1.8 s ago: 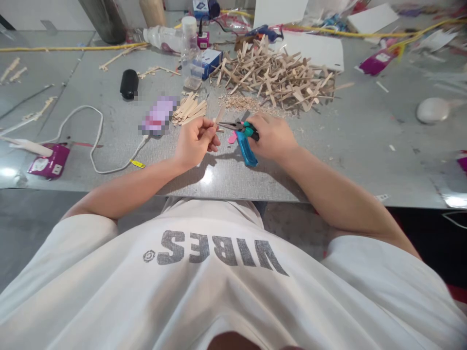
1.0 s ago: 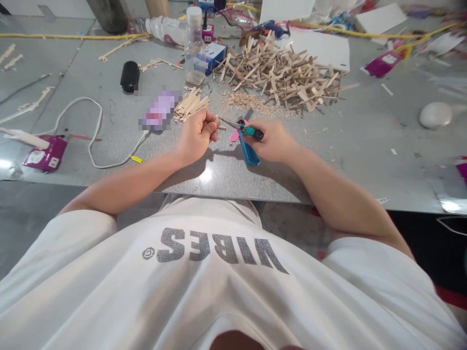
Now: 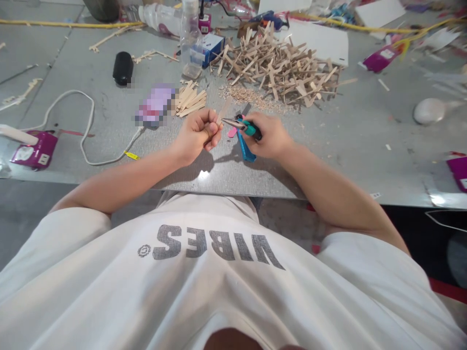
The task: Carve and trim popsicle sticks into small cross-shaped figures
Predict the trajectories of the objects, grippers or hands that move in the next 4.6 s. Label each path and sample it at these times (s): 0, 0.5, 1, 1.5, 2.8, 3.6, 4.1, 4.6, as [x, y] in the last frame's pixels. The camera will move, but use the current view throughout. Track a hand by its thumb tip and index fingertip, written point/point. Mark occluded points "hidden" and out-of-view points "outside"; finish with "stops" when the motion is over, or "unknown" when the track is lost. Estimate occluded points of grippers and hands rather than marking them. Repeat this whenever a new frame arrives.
teal-handled needle-nose pliers: [247, 126] [245, 126] [245, 128] [248, 122] [260, 114] [249, 119] stops
single popsicle stick: [223, 112] [222, 104] [219, 99] [219, 103] [215, 95] [217, 104] [220, 106] [220, 107]
blue utility knife: [245, 147] [245, 147] [245, 147] [245, 147] [238, 142] [233, 140] stops
left hand: [228, 119]/[210, 129] [225, 110]/[216, 123] [224, 105]/[211, 119] [212, 116]/[209, 119] [211, 104]/[207, 114] [211, 113]/[217, 117] [214, 111]/[218, 119] [222, 114]/[218, 121]
right hand: [242, 137]/[237, 128] [236, 135]/[235, 128] [233, 142]/[241, 139] [246, 133]/[245, 128] [248, 127]/[251, 120] [245, 130]/[241, 117] [244, 130]/[242, 118] [244, 133]/[243, 124]

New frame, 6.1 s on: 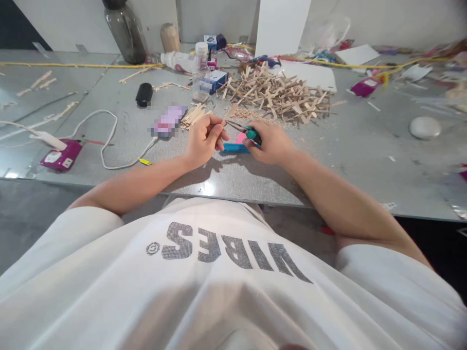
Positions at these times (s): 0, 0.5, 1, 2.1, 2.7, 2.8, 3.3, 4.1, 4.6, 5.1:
single popsicle stick: [225, 119] [224, 120] [223, 121] [224, 114] [230, 118] [230, 120] [231, 122] [233, 133] [225, 122] [224, 109]
left hand: [224, 121]/[221, 127] [218, 127]/[216, 131] [228, 122]/[210, 133] [220, 118]/[217, 127] [224, 117]/[221, 127] [223, 120]/[220, 129] [230, 124]/[222, 133] [233, 134]/[220, 142] [235, 123]/[218, 133] [223, 113]/[215, 128]
right hand: [244, 144]/[243, 136] [244, 143]/[243, 137] [239, 145]/[241, 141] [245, 141]/[241, 132] [248, 143]/[246, 139] [248, 142]/[246, 140] [245, 144]/[245, 141] [245, 152]/[252, 148] [238, 155]/[248, 153] [243, 141]/[245, 136]

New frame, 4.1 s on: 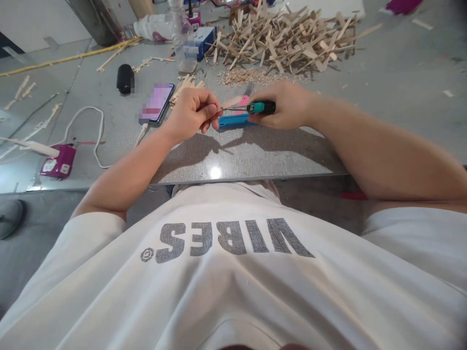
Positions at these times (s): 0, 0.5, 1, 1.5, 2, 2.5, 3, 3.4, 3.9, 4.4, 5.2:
teal-handled needle-nose pliers: [255, 107] [252, 110] [250, 96] [250, 96] [276, 62] [258, 84] [257, 89] [257, 91] [258, 87] [254, 92] [256, 96]
single popsicle stick: [228, 103] [217, 90] [213, 74] [211, 75] [207, 68] [220, 81] [223, 84] [224, 86] [217, 86] [220, 88] [227, 95]
left hand: [228, 104]/[215, 118] [228, 89]/[211, 107] [212, 79]/[207, 102] [211, 90]/[212, 106] [205, 82]/[207, 99] [218, 85]/[210, 105] [222, 89]/[212, 108] [223, 90]/[213, 108] [220, 91]/[210, 105] [211, 92]/[211, 104] [216, 92]/[214, 106]
right hand: [247, 125]/[255, 118] [239, 129]/[250, 124] [242, 111]/[245, 105] [243, 113]/[239, 101] [274, 78]/[271, 59] [255, 102]/[249, 82] [259, 103]/[251, 83] [250, 107]/[251, 93] [254, 99]/[260, 97] [255, 103]/[241, 92] [256, 105]/[248, 103]

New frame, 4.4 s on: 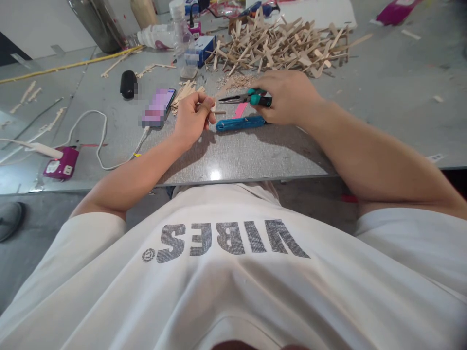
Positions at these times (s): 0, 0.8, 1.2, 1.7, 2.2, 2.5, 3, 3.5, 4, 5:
teal-handled needle-nose pliers: [252, 97] [254, 101] [254, 106] [256, 108] [252, 102] [252, 95] [249, 97] [254, 94] [252, 96] [260, 97]
single popsicle stick: [220, 93] [227, 100] [229, 106] [230, 108] [225, 102] [221, 85] [218, 85] [217, 84] [221, 88] [201, 91]
left hand: [211, 97]/[211, 108] [216, 97]/[214, 110] [221, 98]/[214, 114] [224, 98]/[216, 117] [216, 95]/[212, 115] [213, 89]/[211, 110] [217, 99]/[209, 109] [211, 93]/[210, 109] [217, 97]/[211, 109] [203, 99]/[203, 107]
right hand: [253, 108]/[241, 97] [254, 110]/[247, 108] [251, 117]/[253, 116] [248, 122]/[254, 117] [247, 111]/[241, 110] [252, 105]/[243, 93] [251, 103]/[246, 97] [247, 106]/[244, 95] [242, 111]/[243, 96] [246, 112]/[258, 97]

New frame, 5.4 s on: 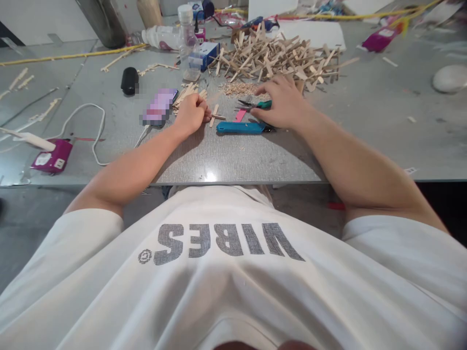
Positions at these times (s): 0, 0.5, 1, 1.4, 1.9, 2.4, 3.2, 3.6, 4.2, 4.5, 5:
single popsicle stick: [202, 94] [221, 96] [223, 101] [218, 78] [230, 97] [231, 98] [237, 103] [240, 103] [244, 106] [243, 108] [244, 110]
cross-shaped popsicle stick piece: [215, 116] [226, 116] [229, 118] [252, 86] [254, 79] [243, 91] [232, 107] [233, 108] [233, 111] [233, 113] [234, 115]
left hand: [206, 103]/[203, 106] [219, 100]/[216, 107] [222, 104]/[220, 111] [212, 91]/[210, 99] [223, 108]/[222, 107] [227, 106]/[223, 109] [225, 112]/[228, 114] [223, 114]/[225, 114] [222, 115]/[222, 117] [223, 116]/[222, 120] [224, 119]/[223, 121]
right hand: [245, 112]/[255, 99] [232, 115]/[229, 106] [232, 115]/[230, 121] [255, 87]/[259, 87] [257, 85]/[263, 90] [241, 103]/[248, 101] [234, 123]/[237, 117] [235, 123]/[234, 119] [230, 131]/[234, 129] [228, 133]/[233, 130] [233, 131]/[233, 129]

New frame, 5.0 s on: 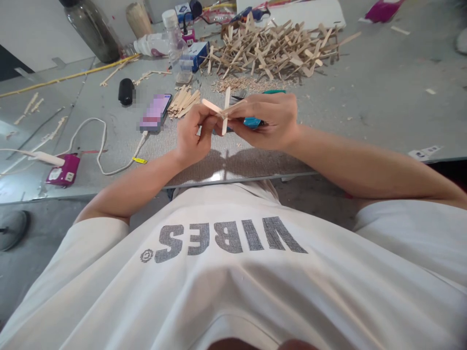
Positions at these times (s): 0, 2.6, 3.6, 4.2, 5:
single popsicle stick: [233, 107] [240, 101] [243, 108] [244, 107] [238, 114]
cross-shaped popsicle stick piece: [225, 113] [231, 111] [232, 117] [232, 112] [231, 124]
left hand: [214, 119]/[215, 120] [224, 122]/[226, 122] [225, 126]/[229, 132] [226, 122]/[229, 119] [228, 127]/[228, 129]

